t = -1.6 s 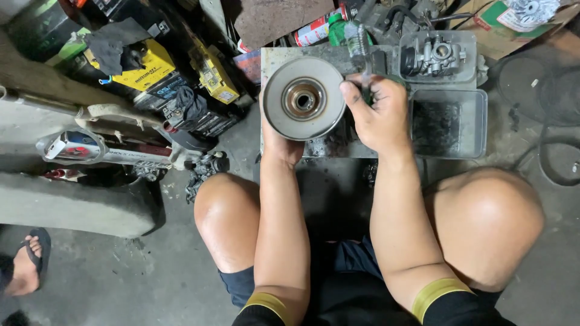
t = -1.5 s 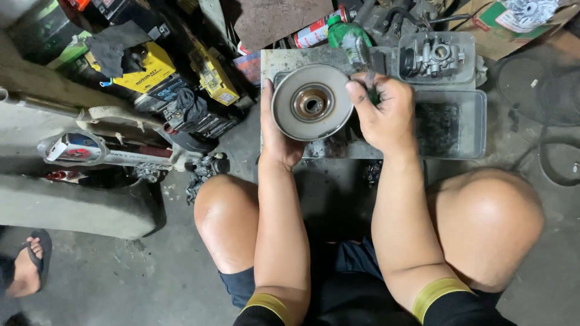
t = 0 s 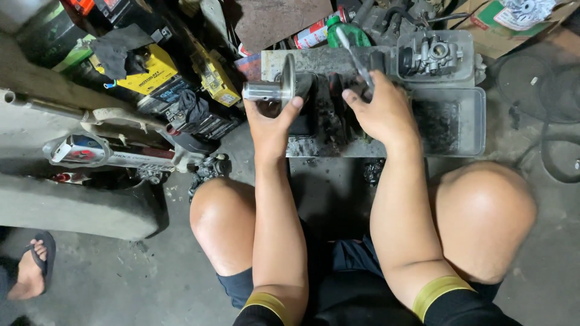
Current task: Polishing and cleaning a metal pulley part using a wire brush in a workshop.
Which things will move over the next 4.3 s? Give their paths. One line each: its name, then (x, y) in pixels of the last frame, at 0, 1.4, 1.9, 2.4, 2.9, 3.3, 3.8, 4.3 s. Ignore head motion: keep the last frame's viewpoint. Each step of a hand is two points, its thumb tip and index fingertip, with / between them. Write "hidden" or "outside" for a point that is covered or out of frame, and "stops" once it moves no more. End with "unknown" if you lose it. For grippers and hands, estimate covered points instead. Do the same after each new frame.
metal pulley half with shaft: (279, 90) (256, 94) (259, 98) (258, 104) (242, 104) stops
small wire brush: (357, 62) hidden (321, 123) (324, 125) (308, 105) (278, 135) (303, 118) (294, 128)
left hand: (300, 99)/(264, 81) (265, 107)/(240, 87) (259, 114)/(242, 84) (213, 127)/(256, 74) (201, 123)/(230, 75) (200, 125)/(230, 80) (202, 124)/(229, 79) (204, 124)/(231, 79)
right hand: (350, 89)/(361, 79) (327, 127)/(326, 122) (325, 124)/(325, 120) (331, 122)/(338, 125) (331, 113)/(325, 115) (299, 139)/(296, 142) (327, 124)/(319, 123) (307, 131)/(301, 125)

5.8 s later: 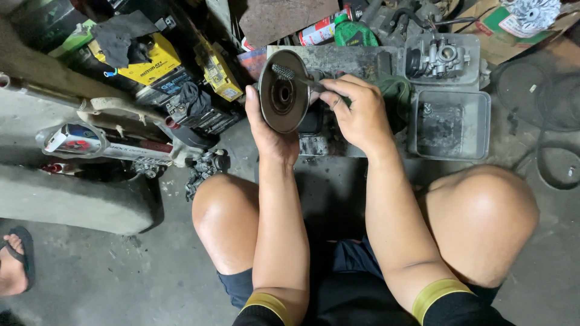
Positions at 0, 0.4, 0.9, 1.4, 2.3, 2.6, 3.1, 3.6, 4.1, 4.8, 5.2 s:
metal pulley half with shaft: (284, 92) (283, 93) (271, 93) (277, 92) (272, 93) (271, 93) (264, 93) (276, 94) (288, 92) (295, 96) (292, 97)
small wire brush: (310, 84) (300, 93) (305, 84) (315, 77) (316, 81) (319, 89) (321, 94) (323, 85) (335, 91) (337, 94) (336, 96)
left hand: (248, 89)/(278, 69) (242, 89)/(273, 71) (230, 91)/(260, 67) (242, 92)/(269, 72) (238, 93)/(259, 72) (236, 93)/(261, 71) (223, 100)/(251, 72) (257, 102)/(259, 76) (296, 120)/(272, 81) (304, 132)/(283, 87) (295, 133)/(281, 87)
right hand: (322, 91)/(317, 84) (312, 99)/(309, 90) (321, 92)/(323, 87) (321, 91)/(331, 86) (330, 94)/(335, 89) (327, 99)/(334, 94) (339, 107)/(341, 101) (334, 95)/(338, 88) (343, 93)/(346, 86) (341, 100)/(348, 93) (337, 102)/(344, 96)

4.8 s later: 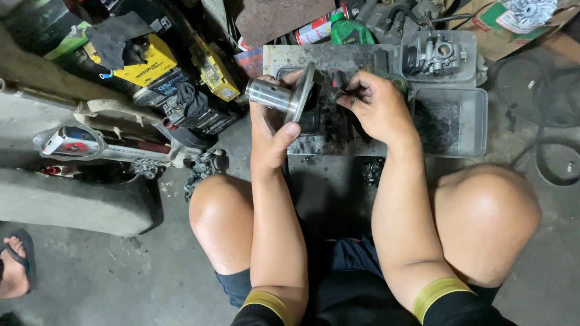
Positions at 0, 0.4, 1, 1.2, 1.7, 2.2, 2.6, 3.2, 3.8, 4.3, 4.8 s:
metal pulley half with shaft: (290, 95) (287, 97) (282, 97) (281, 97) (276, 98) (269, 99) (265, 98) (259, 99) (248, 103) (254, 100) (261, 101)
small wire brush: (333, 92) (332, 95) (325, 115) (324, 119) (325, 111) (320, 122) (323, 105) (322, 99) (299, 110) (304, 99) (308, 103)
left hand: (299, 131)/(278, 87) (290, 133)/(276, 86) (291, 133)/(270, 83) (289, 133)/(268, 85) (275, 130)/(259, 81) (262, 128)/(250, 78) (255, 126)/(247, 76) (238, 120)/(234, 80) (218, 129)/(240, 68) (221, 127)/(239, 76) (225, 125)/(246, 74)
right hand: (337, 98)/(344, 92) (334, 101)/(341, 95) (326, 122)/(334, 114) (330, 127)/(334, 120) (335, 118)/(339, 112) (334, 128)/(332, 127) (334, 112)/(336, 102) (335, 107)/(335, 102) (313, 120)/(306, 114) (310, 107)/(311, 97) (313, 107)/(311, 100)

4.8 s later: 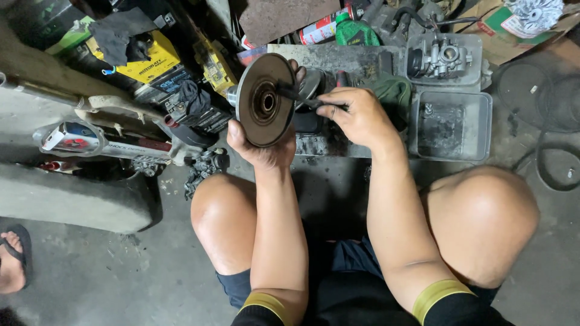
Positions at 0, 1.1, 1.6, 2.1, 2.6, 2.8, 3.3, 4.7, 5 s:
metal pulley half with shaft: (266, 100) (264, 101) (253, 98) (249, 100) (249, 99) (250, 99) (248, 100) (264, 96) (265, 96)
small wire brush: (312, 102) (305, 132) (295, 139) (297, 125) (299, 120) (292, 137) (302, 122) (313, 103) (319, 88)
left hand: (228, 123)/(250, 72) (228, 124)/(244, 82) (225, 124)/(230, 78) (223, 125)/(225, 88) (223, 124)/(226, 89) (220, 126)/(225, 92) (216, 125)/(225, 72) (226, 114)/(261, 61) (235, 120)/(244, 79)
right hand: (317, 107)/(315, 99) (310, 136)/(306, 135) (302, 142)/(322, 159) (300, 129)/(297, 132) (306, 127)/(305, 129) (302, 142)/(301, 149) (308, 130)/(306, 130) (325, 112)/(324, 107) (333, 92)/(326, 93)

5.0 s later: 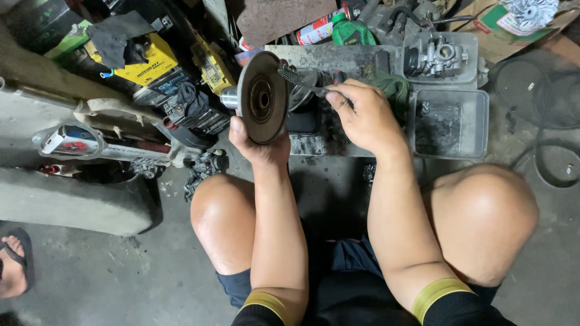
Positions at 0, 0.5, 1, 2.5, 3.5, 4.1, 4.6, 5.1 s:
metal pulley half with shaft: (262, 98) (267, 103) (265, 104) (275, 100) (279, 98) (267, 98) (280, 95) (289, 97)
small wire brush: (314, 89) (316, 117) (322, 105) (317, 93) (318, 91) (314, 103) (326, 92) (327, 88)
left hand: (232, 122)/(241, 81) (254, 136)/(245, 86) (240, 131)/(243, 80) (247, 123)/(257, 82) (246, 115)/(259, 79) (229, 115)/(249, 78) (244, 95)/(270, 74) (253, 89)/(281, 75)
right hand: (329, 93)/(322, 94) (327, 116)/(330, 132) (333, 108)/(331, 118) (321, 92)/(321, 94) (326, 90)/(322, 91) (324, 99)/(320, 101) (337, 92)/(333, 94) (332, 86)/(332, 82)

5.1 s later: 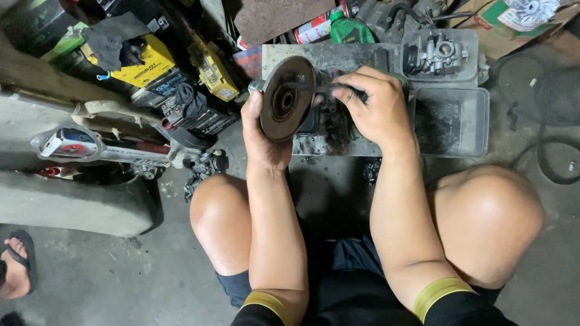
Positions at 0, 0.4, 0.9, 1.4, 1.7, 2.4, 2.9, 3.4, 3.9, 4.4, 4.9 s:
metal pulley half with shaft: (285, 98) (276, 98) (280, 99) (295, 108) (297, 107) (289, 102) (270, 103) (255, 104) (242, 104) (257, 104) (272, 101)
small wire brush: (324, 89) (325, 92) (328, 93) (331, 99) (333, 101) (330, 118) (315, 122) (315, 105) (296, 122) (300, 138) (311, 135)
left hand: (249, 91)/(278, 75) (241, 91)/(271, 75) (265, 111)/(268, 79) (304, 142)/(273, 66) (304, 152)/(279, 68) (285, 153)/(277, 89) (249, 137)/(251, 79) (219, 134)/(237, 76) (205, 130)/(221, 73) (211, 126)/(232, 70) (233, 125)/(258, 63)
right hand: (330, 87)/(330, 82) (334, 92)/(335, 92) (332, 93)/(332, 96) (332, 101)/(327, 101) (332, 102)/(328, 103) (334, 116)/(334, 115) (317, 120)/(320, 127) (320, 104)/(320, 109) (303, 126)/(310, 138) (312, 139)/(319, 145) (329, 139)/(332, 134)

